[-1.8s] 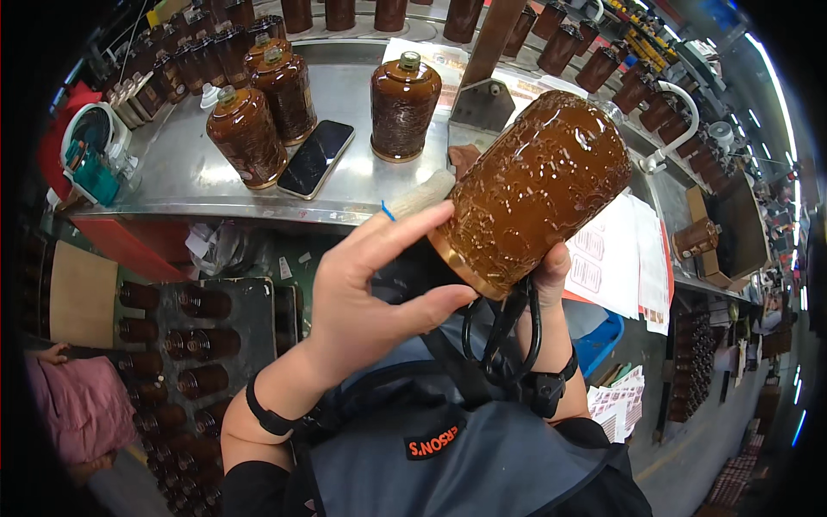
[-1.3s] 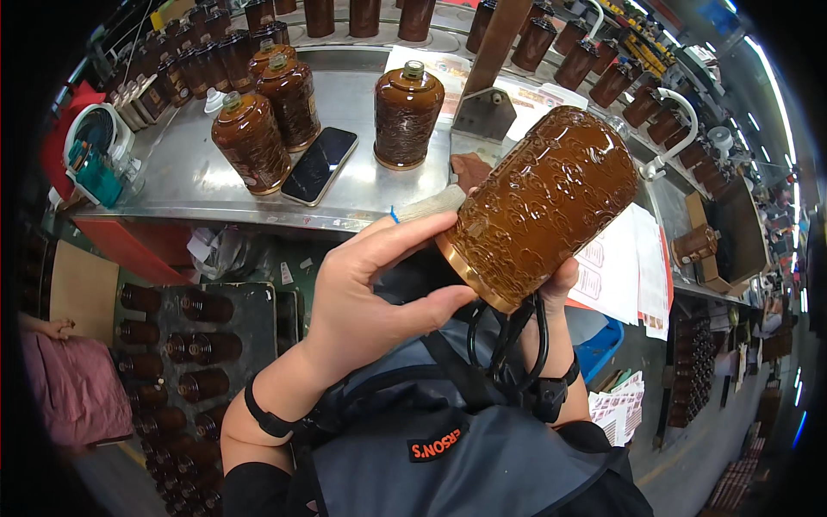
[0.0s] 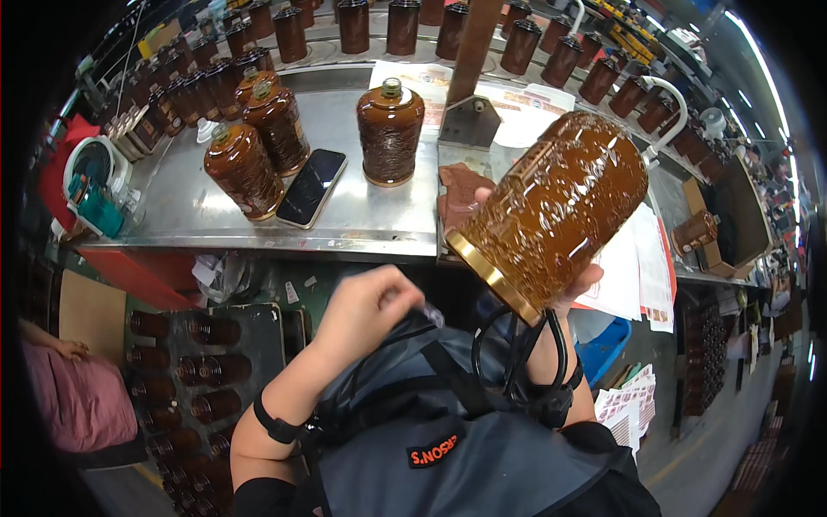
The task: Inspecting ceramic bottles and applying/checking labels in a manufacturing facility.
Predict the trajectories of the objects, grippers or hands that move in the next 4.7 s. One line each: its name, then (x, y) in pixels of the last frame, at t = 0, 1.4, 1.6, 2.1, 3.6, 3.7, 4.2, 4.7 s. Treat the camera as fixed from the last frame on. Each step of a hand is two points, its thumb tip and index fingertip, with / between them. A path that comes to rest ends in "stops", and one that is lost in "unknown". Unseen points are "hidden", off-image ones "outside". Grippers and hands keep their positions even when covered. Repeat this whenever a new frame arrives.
embossed brown bottle with gold base band: (553, 213) (522, 184) (522, 184) (525, 179) (550, 141) (552, 145) (530, 160) (532, 180)
black-handled scissors: (517, 343) (463, 313) (462, 313) (463, 308) (492, 282) (496, 283) (471, 308) (528, 320)
left hand: (410, 299)/(411, 301) (426, 231)/(427, 163) (428, 228)/(428, 161) (423, 220)/(429, 156) (452, 297)/(463, 287) (447, 299)/(457, 290) (482, 227)/(417, 120) (468, 237)/(434, 134)
right hand: (610, 289)/(531, 176) (507, 248)/(486, 205) (505, 248)/(485, 204) (484, 246)/(491, 188) (547, 175)/(522, 159) (555, 178)/(521, 161) (521, 205)/(508, 174) (568, 243)/(526, 195)

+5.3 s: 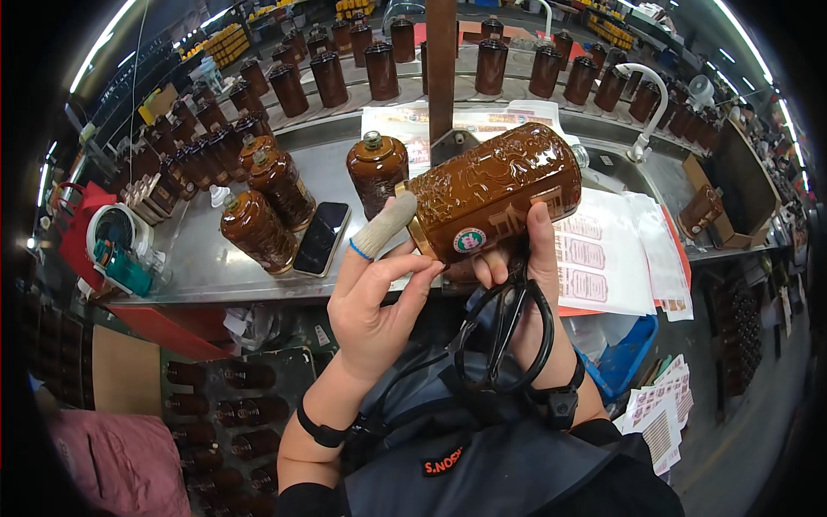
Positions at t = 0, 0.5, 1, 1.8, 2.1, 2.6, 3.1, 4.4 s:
embossed brown bottle with gold base band: (492, 194) (513, 195) (525, 193) (542, 192) (547, 184) (542, 210) (523, 218) (490, 223)
black-handled scissors: (505, 321) (483, 328) (488, 316) (504, 313) (523, 311) (564, 323) (541, 325) (492, 342)
long clear film strip: hidden hidden hidden (460, 246) (469, 257) (431, 238) (376, 327) hidden
left hand: (435, 266)/(423, 249) (425, 248)/(429, 226) (436, 244)/(433, 229) (446, 248)/(452, 249) (451, 263)/(456, 263) (373, 220)/(379, 222) (295, 290)/(276, 243) (445, 288)/(403, 204)
right hand: (543, 201)/(494, 217) (523, 243)/(512, 214) (537, 237)/(535, 211) (562, 238)/(547, 208) (584, 216)/(540, 201) (609, 209)/(547, 187) (580, 212)/(529, 212) (545, 238)/(482, 244)

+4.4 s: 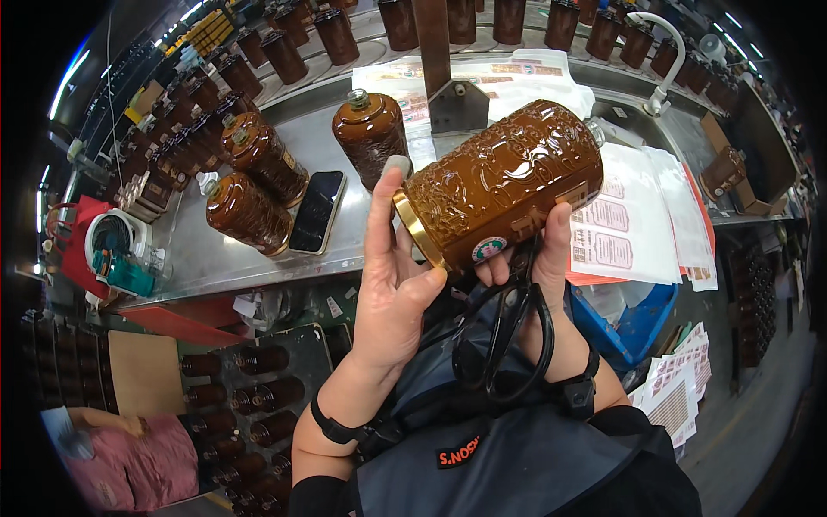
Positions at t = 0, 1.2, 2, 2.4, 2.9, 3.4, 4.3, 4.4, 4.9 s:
embossed brown bottle with gold base band: (500, 185) (520, 200) (495, 211) (497, 221) (484, 247) (409, 219) (240, 342) (233, 347) (240, 345)
black-handled scissors: (507, 326) (518, 334) (501, 339) (503, 348) (522, 349) (508, 320) (465, 423) (464, 431) (459, 438)
left hand: (448, 268)/(392, 169) (446, 281)/(413, 170) (413, 296)/(410, 207) (387, 292)/(401, 197) (446, 359)/(402, 233) (417, 326)/(318, 262) (255, 398)/(248, 316) (248, 406)/(235, 317) (266, 409)/(251, 319)
right hand: (567, 201)/(491, 209) (602, 244)/(508, 202) (564, 252)/(509, 175) (569, 275)/(506, 160) (583, 271)/(495, 164) (511, 190)/(427, 201) (361, 407)/(372, 410) (354, 422)/(370, 419) (340, 413)/(360, 427)

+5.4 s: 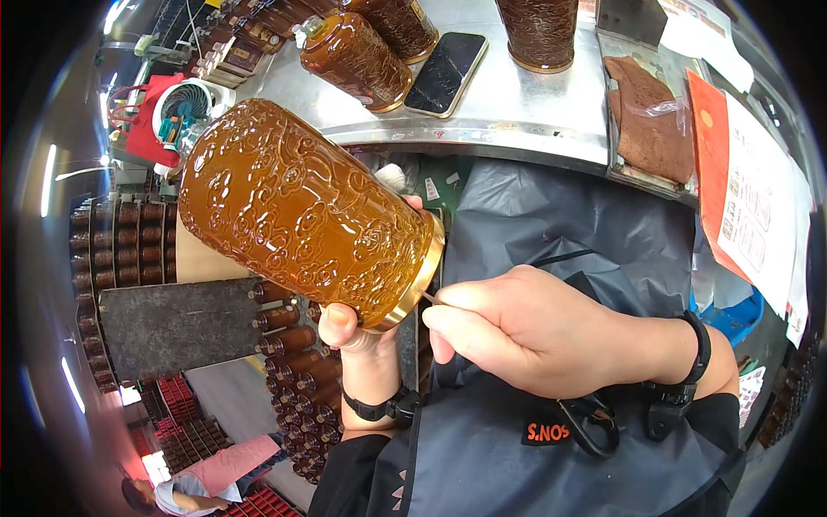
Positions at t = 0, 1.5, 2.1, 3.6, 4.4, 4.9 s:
embossed brown bottle with gold base band: (308, 211) (311, 208) (315, 206) (519, 83) (360, 104) (371, 103)
black-handled scissors: (581, 414) (569, 410) (557, 343) (605, 273) (632, 396) (616, 397)
left hand: (336, 311)/(349, 183) (323, 293)/(330, 183) (318, 309)/(327, 175) (512, 236)/(412, 92) (384, 200)/(375, 112) (398, 199)/(401, 123)
right hand: (444, 326)/(453, 346) (432, 320)/(443, 338) (439, 252)/(477, 268) (577, 154)/(518, 94) (524, 272)/(536, 304) (507, 276)/(508, 301)

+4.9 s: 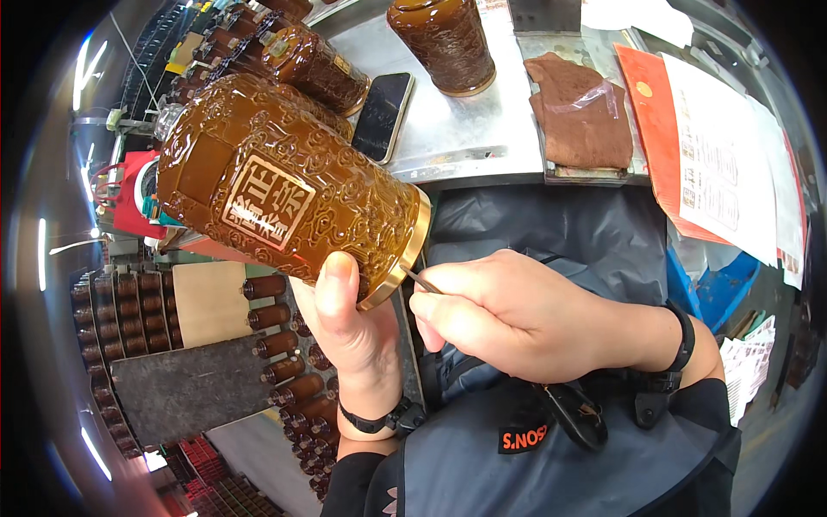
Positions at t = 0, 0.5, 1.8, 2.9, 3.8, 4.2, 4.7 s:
embossed brown bottle with gold base band: (291, 187) (283, 190) (260, 209) (277, 205) (283, 200) stops
black-handled scissors: (566, 403) (561, 406) (551, 410) (549, 412) stops
left hand: (322, 267)/(326, 192) (333, 261)/(316, 202) (325, 270)/(304, 208) (323, 269)/(311, 206) (328, 258)/(312, 208) (317, 254)/(318, 205) (329, 253)/(310, 203)
right hand: (430, 311)/(445, 330) (426, 310)/(442, 329) (427, 342)/(436, 320) (432, 347)/(443, 326) (429, 350)/(437, 331) (429, 347)/(443, 324) (423, 330)/(445, 324)

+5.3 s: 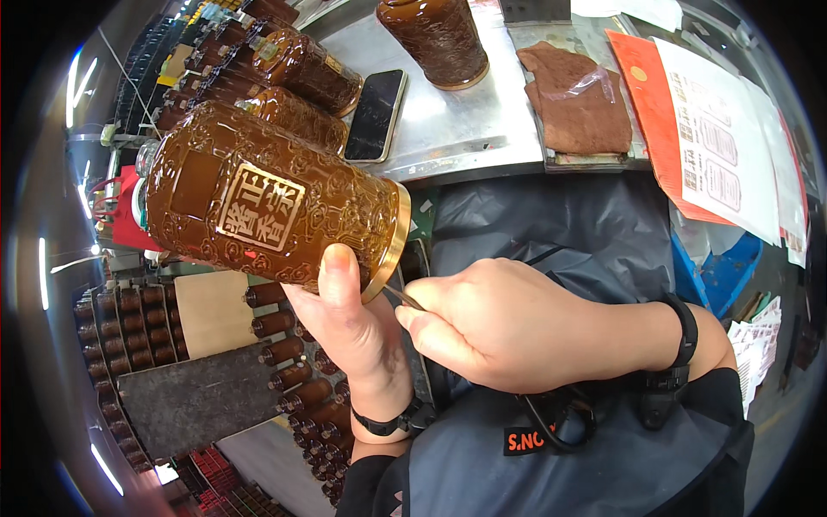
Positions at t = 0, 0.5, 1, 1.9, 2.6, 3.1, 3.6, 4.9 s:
embossed brown bottle with gold base band: (274, 203) (274, 204) (282, 201) (429, 144) (395, 143) (443, 127) (415, 140) (396, 105)
black-handled scissors: (553, 411) (554, 410) (556, 405) (577, 243) (545, 236) (570, 236) (543, 252) (548, 234)
left hand: (335, 252)/(301, 205) (336, 254)/(308, 206) (339, 251)/(310, 205) (359, 212)/(396, 153) (460, 292)/(334, 177) (507, 286)/(358, 162) (477, 225)/(352, 148) (476, 242)/(299, 162)
right hand: (426, 337)/(450, 330) (421, 321)/(446, 316) (430, 324)/(448, 318) (472, 141)/(432, 92) (477, 123)/(390, 83) (538, 119)/(421, 123) (432, 170)/(425, 115) (497, 64)/(380, 100)

